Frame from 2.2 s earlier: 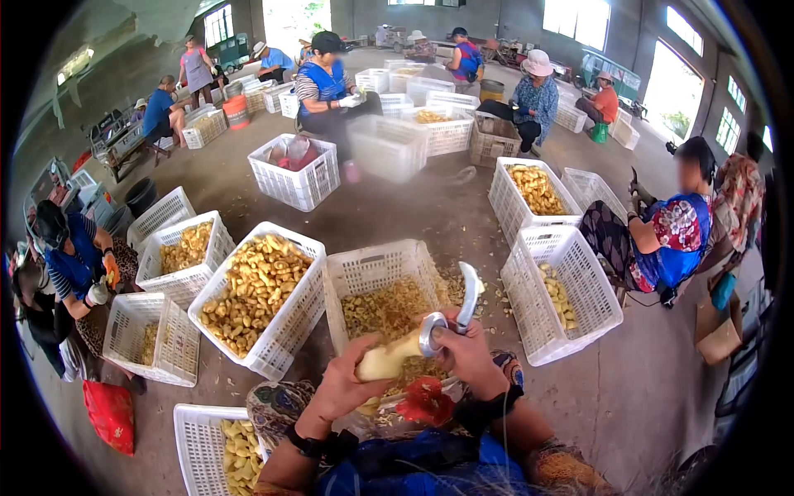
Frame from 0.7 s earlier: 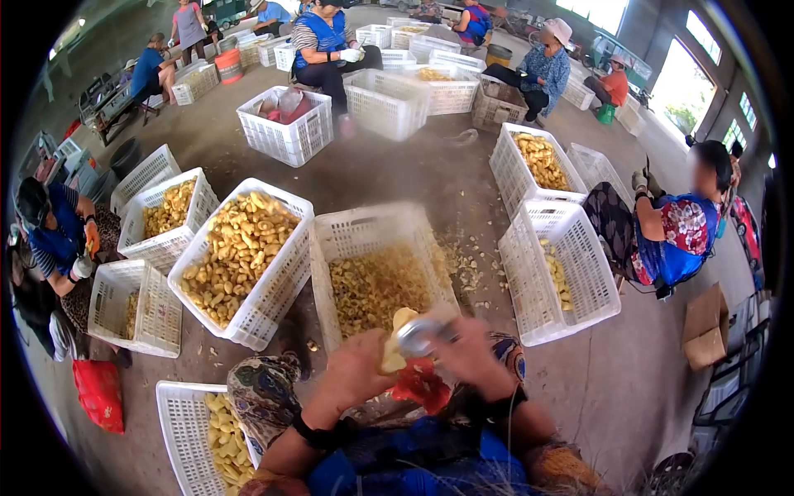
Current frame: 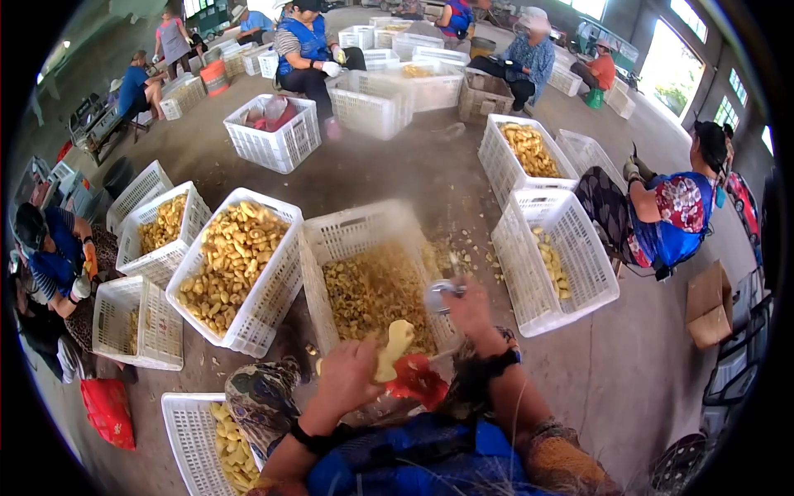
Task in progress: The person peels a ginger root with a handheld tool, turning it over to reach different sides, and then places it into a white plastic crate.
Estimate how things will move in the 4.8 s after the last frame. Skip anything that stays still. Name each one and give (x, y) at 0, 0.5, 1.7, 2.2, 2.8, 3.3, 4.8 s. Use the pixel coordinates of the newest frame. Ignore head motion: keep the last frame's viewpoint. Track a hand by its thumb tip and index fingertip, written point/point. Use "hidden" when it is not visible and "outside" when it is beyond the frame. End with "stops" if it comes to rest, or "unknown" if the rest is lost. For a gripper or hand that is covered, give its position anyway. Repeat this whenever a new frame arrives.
knobby yellow ginger root: (390, 352) (378, 351) (363, 341) (381, 361) (367, 350) (351, 355) (371, 333)
metal ring peeler with curved blade: (445, 293) (412, 327) (424, 304) (419, 327) (460, 295) (465, 289) (409, 318)
left hand: (382, 383)/(376, 344) (386, 378)/(381, 346) (367, 373)/(358, 341) (375, 383)/(373, 354) (375, 385)/(369, 347) (349, 398)/(363, 357) (383, 363)/(366, 321)
right hand: (446, 291)/(452, 284) (411, 324)/(410, 311) (419, 307)/(427, 296) (412, 329)/(416, 315) (449, 297)/(453, 288) (448, 294)/(449, 283) (395, 331)/(388, 319)

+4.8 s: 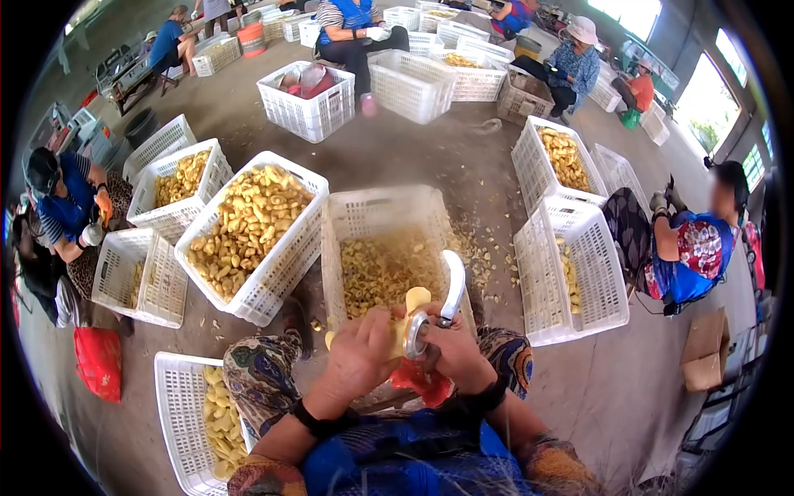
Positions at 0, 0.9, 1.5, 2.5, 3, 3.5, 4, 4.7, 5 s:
knobby yellow ginger root: (395, 327) (396, 321) (371, 312) (332, 264) (362, 306) (377, 348) (377, 350) (382, 322) (377, 327)
metal ring peeler with curved blade: (437, 317) (458, 300) (413, 325) (474, 299) (399, 337) (508, 294) (440, 342) (459, 326) (419, 341)
left hand: (400, 358)/(392, 314) (373, 336)/(381, 313) (352, 322)/(359, 308) (310, 275)/(320, 263) (337, 316)/(343, 300) (353, 354)/(357, 333) (365, 345)/(373, 337) (351, 331)/(356, 313) (358, 336)/(359, 316)
right hand: (420, 329)/(414, 315) (444, 307)/(440, 296) (404, 326)/(414, 313) (456, 301)/(461, 298) (391, 340)/(403, 328) (490, 293)/(495, 291) (435, 348)/(443, 331) (445, 335)/(450, 324) (418, 340)/(430, 328)

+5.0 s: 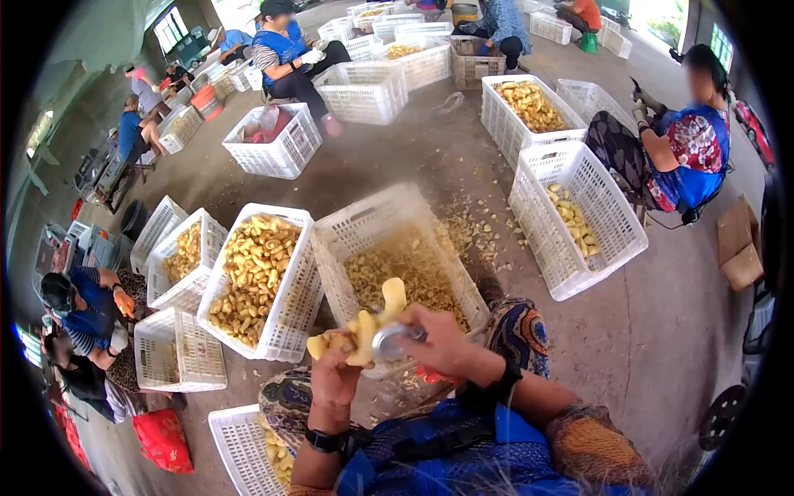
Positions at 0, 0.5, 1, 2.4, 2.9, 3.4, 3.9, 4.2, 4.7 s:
knobby yellow ginger root: (362, 334) (377, 345) (363, 336) (358, 337) (350, 339) (357, 334) (363, 346) (377, 344) (398, 347)
metal ring peeler with curved blade: (402, 337) (436, 277) (419, 312) (405, 323) (442, 310) (389, 349) (462, 273) (429, 295) (424, 322)
left hand: (345, 346)/(345, 328) (356, 362)/(354, 342) (345, 350)/(340, 326) (351, 361)/(341, 339) (320, 358)/(321, 342) (334, 355)/(335, 334) (346, 373)/(335, 346) (376, 371)/(365, 339) (397, 389)/(415, 364)
right hand: (400, 337)/(409, 322) (428, 280)/(436, 269) (407, 320)/(407, 315) (398, 325)/(401, 316) (427, 316)/(437, 303) (389, 344)/(396, 329) (446, 280)/(445, 274) (418, 303)/(416, 293) (419, 330)/(416, 312)

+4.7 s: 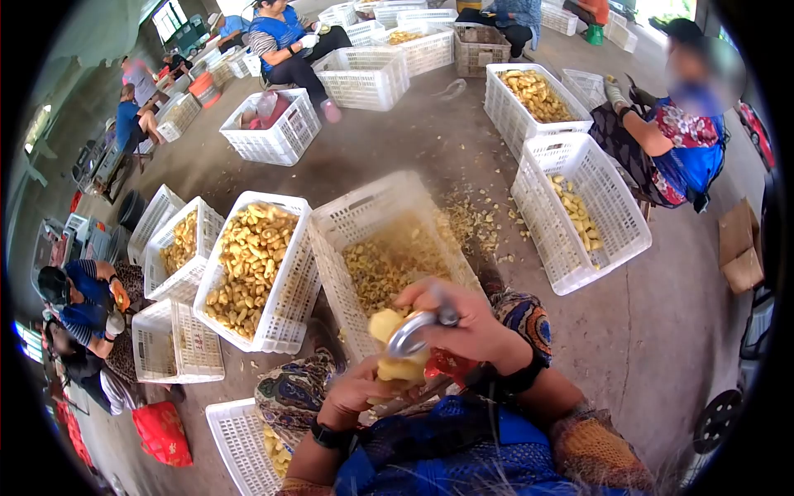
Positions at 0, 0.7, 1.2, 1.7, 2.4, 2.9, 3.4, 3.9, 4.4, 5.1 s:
knobby yellow ginger root: (397, 347) (362, 337) (385, 329) (355, 319) (383, 339) (370, 322) (386, 339) (369, 329) (357, 335) (377, 318)
metal ring peeler with curved blade: (426, 324) (385, 365) (403, 345) (412, 355) (408, 385) (409, 339) (407, 371) (414, 350) (411, 384) (399, 334)
left hand: (395, 390)/(415, 364) (367, 368)/(358, 330) (383, 373)/(381, 341) (362, 357)/(355, 323) (373, 363)/(368, 324) (372, 356)/(363, 319) (369, 360)/(365, 325) (375, 370)/(380, 336) (372, 360)/(371, 327) (383, 358)/(380, 330)
right hand: (421, 332)/(418, 313) (405, 359)/(403, 351) (420, 337)/(420, 328) (410, 362)/(411, 345) (403, 398)/(396, 391) (410, 338)/(416, 324) (401, 383)/(395, 373) (412, 353)/(412, 340) (410, 392)/(398, 382) (415, 325)/(416, 318)

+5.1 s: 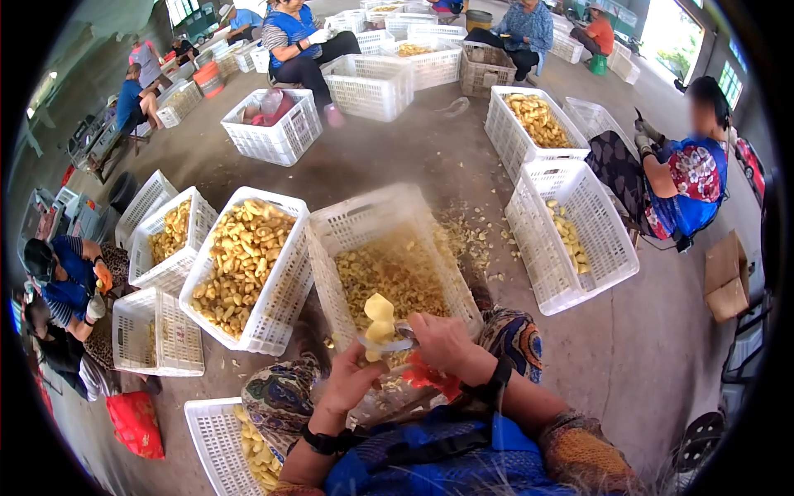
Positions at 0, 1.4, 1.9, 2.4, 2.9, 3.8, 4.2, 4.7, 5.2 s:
knobby yellow ginger root: (378, 326) (364, 340) (363, 344) (350, 340) (336, 331) (349, 330) (357, 328) (375, 325) (367, 327)
metal ring peeler with curved blade: (399, 342) (418, 359) (416, 371) (415, 385) (395, 360) (402, 350) (410, 354) (432, 332) (458, 316)
left hand: (383, 366)/(381, 337) (372, 375)/(384, 349) (370, 382)/(380, 351) (363, 373)/(372, 344) (356, 363)/(353, 332) (366, 358)/(352, 324) (371, 364)/(372, 332) (381, 364)/(369, 332) (361, 359)/(344, 328)
right hand: (416, 335)/(418, 327) (415, 362)/(416, 347) (415, 382)/(407, 369) (417, 392)/(410, 382) (417, 357)/(418, 345) (409, 353)/(416, 342) (411, 350)/(414, 339) (427, 338)/(436, 326) (433, 326)/(442, 315)

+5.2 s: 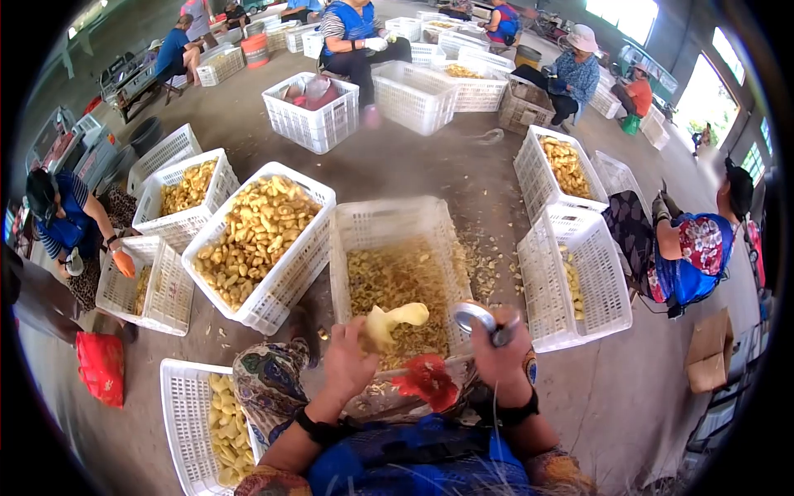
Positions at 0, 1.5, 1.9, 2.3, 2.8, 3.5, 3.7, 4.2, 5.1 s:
knobby yellow ginger root: (388, 322) (389, 329) (390, 322) (381, 312) (372, 317) (396, 332) (391, 327) (410, 337) (370, 334)
metal ring peeler with curved blade: (486, 325) (446, 324) (450, 324) (484, 312) (515, 308) (458, 336) (475, 332) (420, 353) (473, 318)
left hand: (374, 353)/(365, 319) (391, 366)/(396, 331) (391, 357)/(392, 330) (378, 349)/(372, 319) (358, 348)/(347, 314) (375, 348)/(362, 315) (377, 346)/(366, 325) (394, 359)/(386, 343) (370, 331)/(383, 317)
right hand: (461, 331)/(473, 321) (443, 319)/(448, 315) (439, 325)/(449, 318) (465, 315)/(475, 311) (492, 312)/(496, 310) (448, 344)/(444, 335) (461, 341)/(459, 330) (430, 354)/(431, 341) (468, 316)/(469, 313)

